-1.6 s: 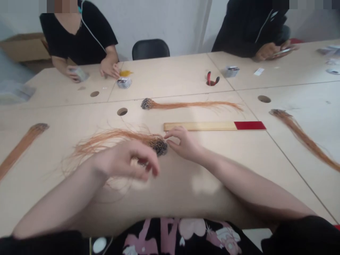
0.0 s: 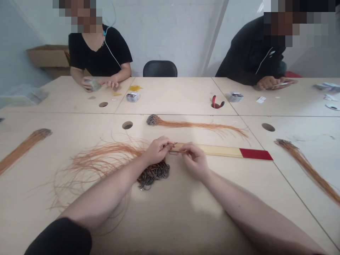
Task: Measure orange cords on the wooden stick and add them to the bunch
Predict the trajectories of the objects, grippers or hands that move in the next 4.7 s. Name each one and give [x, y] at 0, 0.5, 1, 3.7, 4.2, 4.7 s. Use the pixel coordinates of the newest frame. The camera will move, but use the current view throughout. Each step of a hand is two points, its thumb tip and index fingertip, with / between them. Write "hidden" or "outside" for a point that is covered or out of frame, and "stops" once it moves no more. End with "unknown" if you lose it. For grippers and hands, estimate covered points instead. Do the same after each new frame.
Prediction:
single orange cord with metal hook: [173, 147] [172, 144] [171, 144] [171, 141] [169, 140] [169, 140]

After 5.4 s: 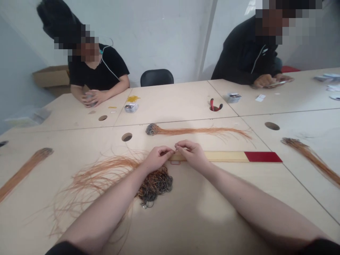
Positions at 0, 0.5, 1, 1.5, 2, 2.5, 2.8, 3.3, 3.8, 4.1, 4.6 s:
wooden stick with red end: [227, 157] [227, 157] [227, 157] [224, 156] [222, 154] [223, 153] stops
single orange cord with metal hook: [174, 149] [203, 132] [188, 144] [176, 153] stops
left hand: [174, 152]/[175, 155] [174, 155]/[174, 154] [173, 159]/[173, 147] [172, 161]/[173, 150] [177, 162]/[175, 152] [175, 160]/[177, 148] [174, 158]/[177, 151] stops
right hand: [176, 148]/[175, 149] [257, 99]/[252, 103] unknown

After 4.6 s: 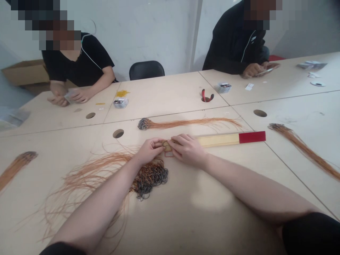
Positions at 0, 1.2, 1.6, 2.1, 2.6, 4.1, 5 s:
wooden stick with red end: [215, 140] [213, 140] [214, 143] [224, 140] [251, 132] [216, 147] [217, 149]
single orange cord with metal hook: [169, 145] [167, 142] [166, 143] [218, 140] [241, 134] [208, 147] [208, 148]
left hand: [167, 148]/[168, 143] [165, 147]/[166, 142] [164, 145]/[164, 145] [162, 142]/[167, 143] [164, 143]/[167, 144] [164, 145]/[165, 147] [165, 146]/[166, 149]
right hand: [173, 149]/[168, 143] [176, 148]/[167, 141] [173, 149]/[166, 141] [188, 142]/[176, 139] [237, 137]/[215, 128] [171, 152]/[167, 140] [170, 151]/[167, 140]

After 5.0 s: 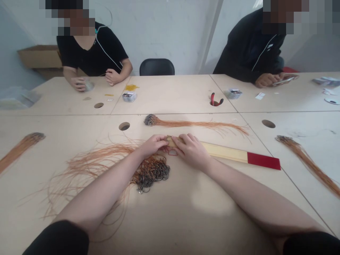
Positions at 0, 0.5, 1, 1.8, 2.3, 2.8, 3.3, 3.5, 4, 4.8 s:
single orange cord with metal hook: [214, 151] [214, 151] [214, 151] [213, 152] [173, 144] [172, 143] [174, 138] [177, 136] stops
left hand: [170, 144]/[171, 146] [169, 137]/[172, 143] [170, 138]/[173, 142] [158, 132]/[164, 132] [158, 132]/[165, 132] [159, 132]/[165, 133] [157, 133]/[162, 130] [157, 133]/[160, 129] [165, 140]/[165, 139] [164, 142]/[166, 137]
right hand: [175, 149]/[173, 137] [175, 149]/[173, 137] [175, 149]/[172, 138] [175, 150]/[170, 142] [176, 148]/[172, 145] [176, 149]/[170, 144] [178, 147]/[171, 138] [178, 145]/[173, 138] [179, 144]/[179, 142] [179, 144]/[180, 144]

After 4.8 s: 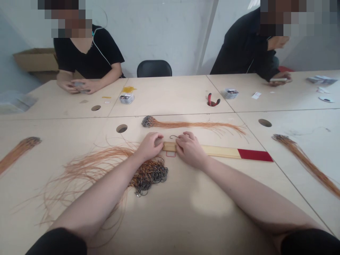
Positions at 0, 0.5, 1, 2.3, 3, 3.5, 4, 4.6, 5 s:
single orange cord with metal hook: [175, 137] [175, 137] [176, 134] [172, 132] [169, 129] [186, 127] [192, 127] stops
left hand: [162, 143]/[164, 138] [162, 143]/[164, 138] [164, 144]/[165, 139] [167, 145]/[167, 135] [166, 144]/[165, 132] [163, 142]/[161, 126] [155, 134]/[151, 123] [151, 129]/[146, 122] [153, 130]/[147, 123]
right hand: [177, 145]/[178, 146] [177, 145]/[176, 144] [178, 145]/[175, 138] unknown

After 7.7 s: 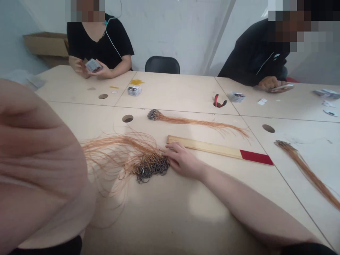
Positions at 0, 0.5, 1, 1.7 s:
right hand: [170, 160]/[162, 155] [176, 151]/[170, 144] [167, 160]/[158, 155] [168, 157]/[164, 157]

